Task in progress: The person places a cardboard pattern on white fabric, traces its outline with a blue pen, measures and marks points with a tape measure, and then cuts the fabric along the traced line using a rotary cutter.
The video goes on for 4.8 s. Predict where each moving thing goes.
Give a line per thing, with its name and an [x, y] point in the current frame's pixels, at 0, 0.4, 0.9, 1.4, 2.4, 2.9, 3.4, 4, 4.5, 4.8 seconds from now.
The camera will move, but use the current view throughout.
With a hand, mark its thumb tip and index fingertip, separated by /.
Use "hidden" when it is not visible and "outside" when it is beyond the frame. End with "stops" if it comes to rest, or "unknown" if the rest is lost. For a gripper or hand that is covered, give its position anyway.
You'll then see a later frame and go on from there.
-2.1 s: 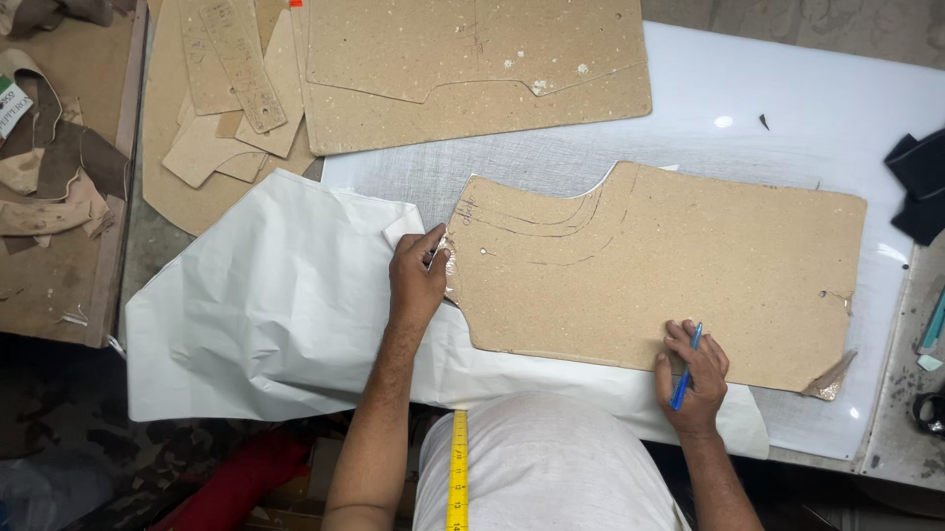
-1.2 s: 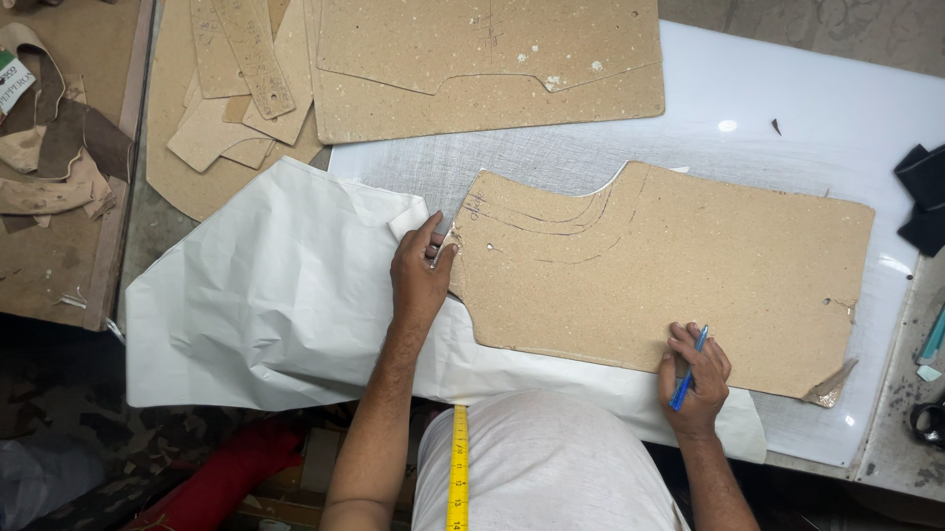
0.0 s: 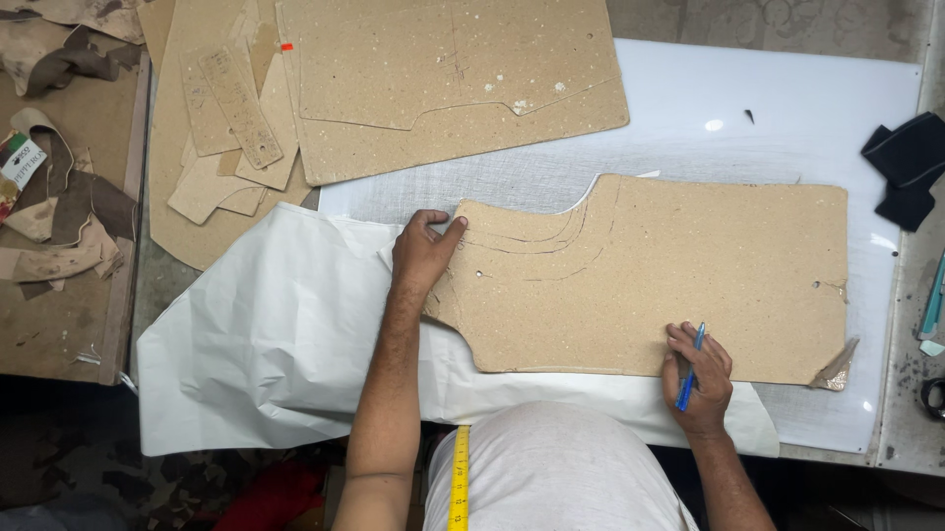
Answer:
curved white fabric piece: hidden [540, 191] [544, 235] [616, 289] [616, 293] [616, 293] [616, 293] [616, 293] [623, 306] [627, 294]
blue pen: [691, 367] [687, 366] [689, 362] [721, 355] [565, 319] [558, 323] [555, 321] [587, 322] [651, 312] [662, 304]
left hand: [462, 224]/[444, 224] [450, 222]/[443, 220] [544, 290]/[557, 263] [536, 283]/[521, 243] [532, 324]/[525, 283] [534, 327]/[526, 284] [532, 324]/[524, 284] [530, 324]/[521, 283] [566, 343]/[559, 319] [617, 294]/[636, 239]
right hand: [672, 356]/[670, 342] [667, 354]/[665, 341] [668, 353]/[671, 338] [700, 337]/[709, 317] [548, 318]/[543, 304] [540, 321]/[536, 309] [539, 321]/[534, 307] [569, 317]/[566, 307] [636, 312]/[630, 291] [649, 306]/[638, 294]

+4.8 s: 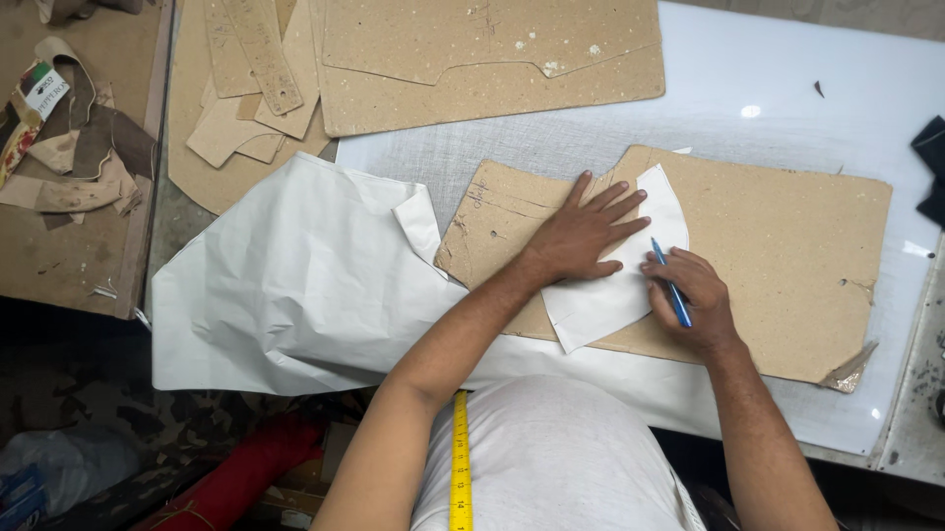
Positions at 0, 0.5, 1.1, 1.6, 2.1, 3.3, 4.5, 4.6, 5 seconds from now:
curved white fabric piece: [635, 270] [621, 242] [638, 231] [638, 231] [638, 231] [619, 256] [653, 257] stops
blue pen: [670, 283] [660, 300] [628, 299] [623, 292] [622, 289] [619, 304] [673, 295] [700, 332] hidden
yellow and white tape measure: [461, 460] [461, 460] [461, 460] [461, 460] [461, 460] [425, 487] [661, 379] [650, 379] [639, 389]
left hand: [625, 272]/[649, 218] [582, 291]/[556, 269] [572, 293]/[580, 252] [573, 290]/[577, 253] unknown
right hand: [657, 285]/[647, 272] [639, 295]/[644, 269] [608, 294]/[605, 285] [606, 293]/[602, 284] [604, 288]/[600, 280] [604, 301]/[600, 286] [647, 304]/[659, 280] [682, 333]/[674, 317] outside/[804, 525]

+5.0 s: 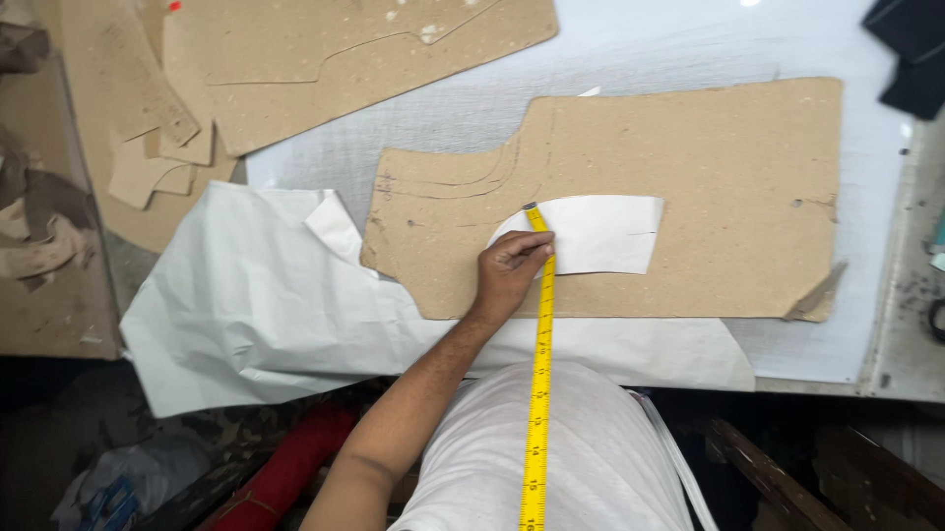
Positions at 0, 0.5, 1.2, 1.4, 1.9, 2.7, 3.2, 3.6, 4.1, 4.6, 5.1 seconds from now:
blue pen: hidden hidden [644, 254] [653, 256] [656, 265] [654, 253] [673, 243] [688, 258] [686, 266] [696, 275] [686, 286]
yellow and white tape measure: [540, 369] [574, 348] [564, 367] [578, 350] [622, 337] [630, 337] [606, 325] [621, 331] [621, 325] [631, 330] [631, 332]
left hand: [549, 252]/[552, 238] [570, 200]/[569, 183] [580, 237]/[594, 216] [592, 228]/[603, 214] [617, 248]/[628, 216] [611, 209]/[608, 196] [611, 250]/[625, 223] [627, 251]/[626, 217] [635, 252]/[632, 216] stops
right hand: outside/[728, 482] [798, 459]/[746, 405] [618, 262]/[619, 238] [626, 262]/[629, 241] [620, 273]/[631, 251] [624, 253]/[629, 241] [635, 250]/[648, 235] [640, 262]/[663, 240] [654, 261]/[665, 242] [701, 274]/[687, 241] [666, 263]/[671, 249]

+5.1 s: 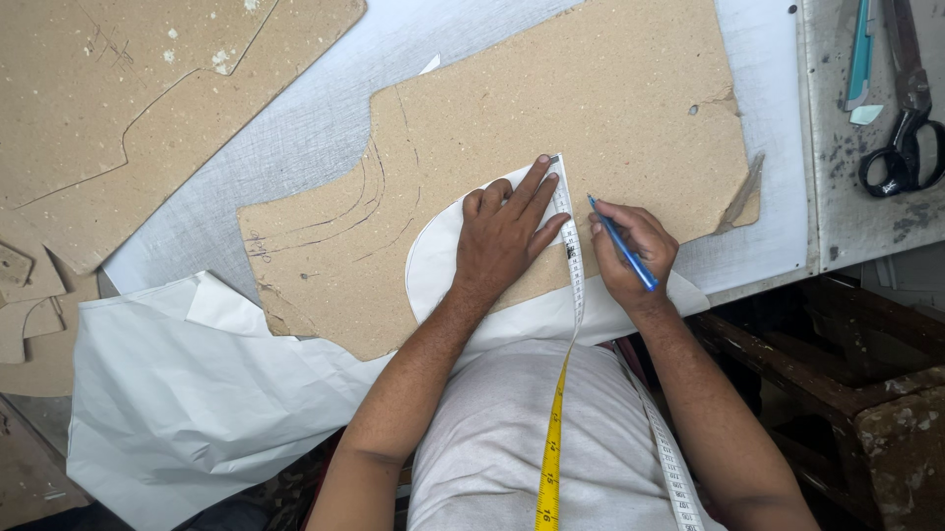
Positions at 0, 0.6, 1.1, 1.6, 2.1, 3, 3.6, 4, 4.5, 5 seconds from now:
blue pen: [623, 243] [626, 219] [622, 216] [622, 219] [622, 229] [559, 222] [557, 221] [576, 221] [529, 240] [516, 238]
yellow and white tape measure: [570, 347] [564, 346] [566, 345] [575, 345] [567, 342] [539, 349] [552, 347] [534, 361] [546, 353] [545, 354]
left hand: [563, 221]/[548, 179] [564, 222]/[548, 180] [565, 221]/[551, 180] [565, 221]/[551, 179] [558, 223]/[542, 182] [508, 236]/[484, 202] [508, 235]/[485, 199] [472, 262]/[442, 237] [480, 252]/[448, 226] [478, 251]/[446, 225]
right hand: [597, 222]/[598, 207] [590, 208]/[591, 198] [589, 205]/[590, 195] [588, 206]/[590, 195] [590, 208]/[587, 199] [527, 218]/[524, 210] [530, 215]/[524, 209] [546, 211]/[541, 208] [499, 230]/[496, 227] [486, 230]/[482, 227]

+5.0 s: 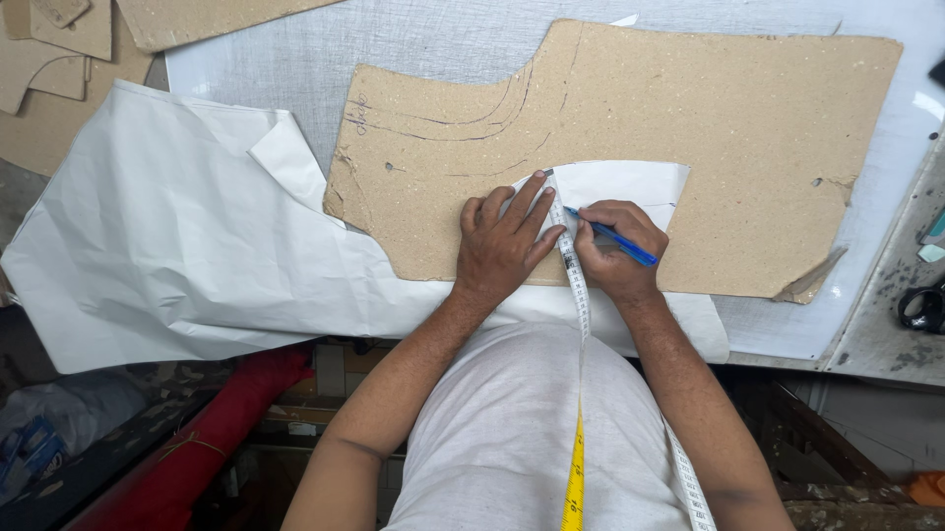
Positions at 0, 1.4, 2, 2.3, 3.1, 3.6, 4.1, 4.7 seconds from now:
curved white fabric piece: [571, 192] [571, 192] [554, 177] [566, 171] [559, 179] [572, 177] stops
blue pen: [613, 236] [601, 226] [584, 222] [605, 200] [617, 199] [619, 204] [624, 202] [630, 200]
yellow and white tape measure: [583, 351] [597, 346] [586, 344] [610, 331] [586, 336] [567, 341] [599, 339] [600, 337]
left hand: [560, 234]/[545, 196] [555, 231]/[527, 200] [551, 230]/[524, 199] [549, 234]/[520, 202] [545, 241]/[522, 204] [556, 223]/[533, 188] [538, 225]/[535, 192] [529, 226]/[535, 195]
right hand: [585, 217]/[586, 213] [572, 214]/[571, 211] [568, 215]/[552, 201] [577, 201]/[578, 164] [589, 199]/[600, 165] [589, 204]/[601, 169] [592, 204]/[607, 165] [599, 202]/[613, 163]

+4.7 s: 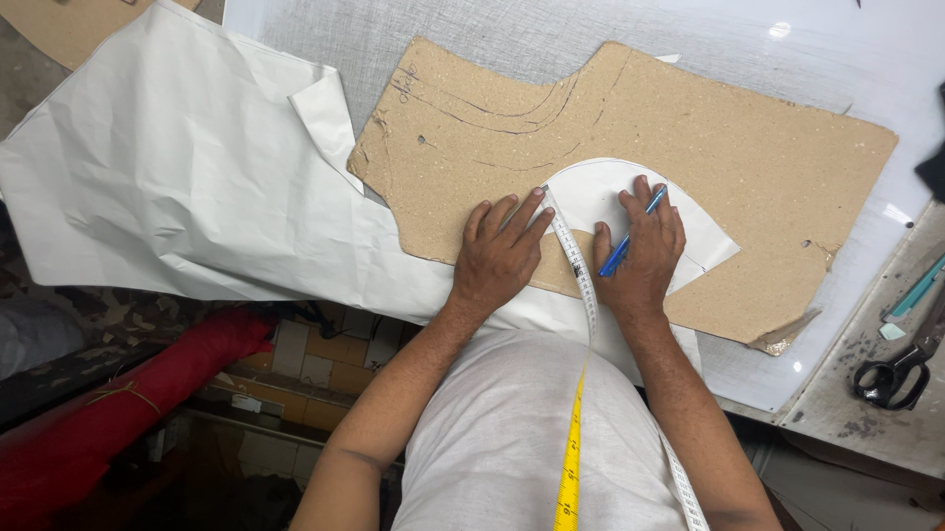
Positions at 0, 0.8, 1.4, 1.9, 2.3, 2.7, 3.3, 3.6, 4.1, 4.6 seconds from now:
blue pen: [633, 232] [610, 251] [608, 250] [617, 246] [617, 248] [616, 252] [609, 257] [607, 263] stops
left hand: [535, 242]/[548, 212] [545, 243]/[547, 213] [544, 244]/[550, 216] [540, 247]/[548, 219] [517, 268]/[528, 239] [518, 264]/[533, 238] [520, 263]/[538, 234] stops
right hand: [604, 230]/[625, 196] [584, 234]/[581, 226] [583, 233]/[581, 226] [593, 229]/[589, 221] [593, 230]/[591, 220] [593, 235]/[589, 225] [587, 243]/[581, 234] [583, 248]/[576, 242] stops

